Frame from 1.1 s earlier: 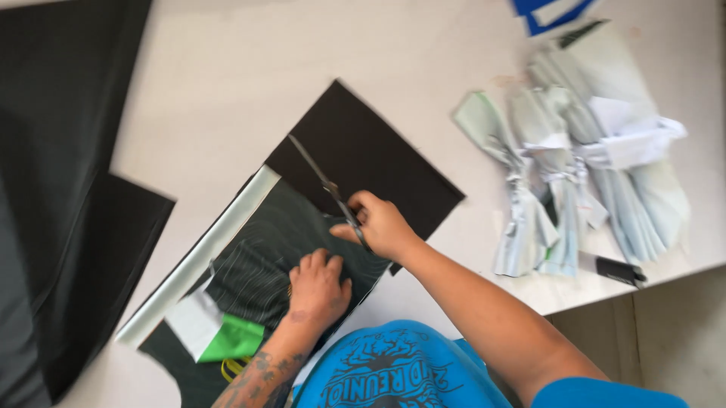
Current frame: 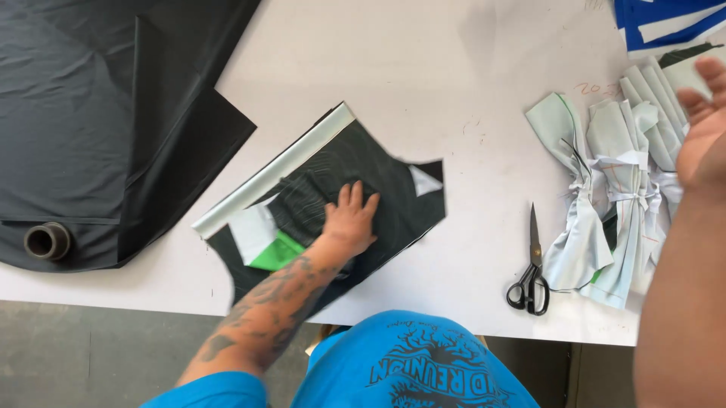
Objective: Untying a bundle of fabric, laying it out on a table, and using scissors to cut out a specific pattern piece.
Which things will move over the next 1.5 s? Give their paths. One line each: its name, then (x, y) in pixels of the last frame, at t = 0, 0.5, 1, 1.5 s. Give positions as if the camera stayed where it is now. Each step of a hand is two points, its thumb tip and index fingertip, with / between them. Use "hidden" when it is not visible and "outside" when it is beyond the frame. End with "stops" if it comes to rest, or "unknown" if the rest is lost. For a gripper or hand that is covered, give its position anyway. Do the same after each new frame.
stack of dark printed fabric pieces: (323, 213) (405, 149) (408, 180) (416, 154)
left hand: (376, 238)/(376, 191) (320, 209)/(329, 189) (336, 210)/(336, 191) (372, 169)/(363, 172)
right hand: (721, 86)/(712, 64) (440, 266)/(441, 243) (476, 227)/(481, 216) (444, 191)/(450, 171)

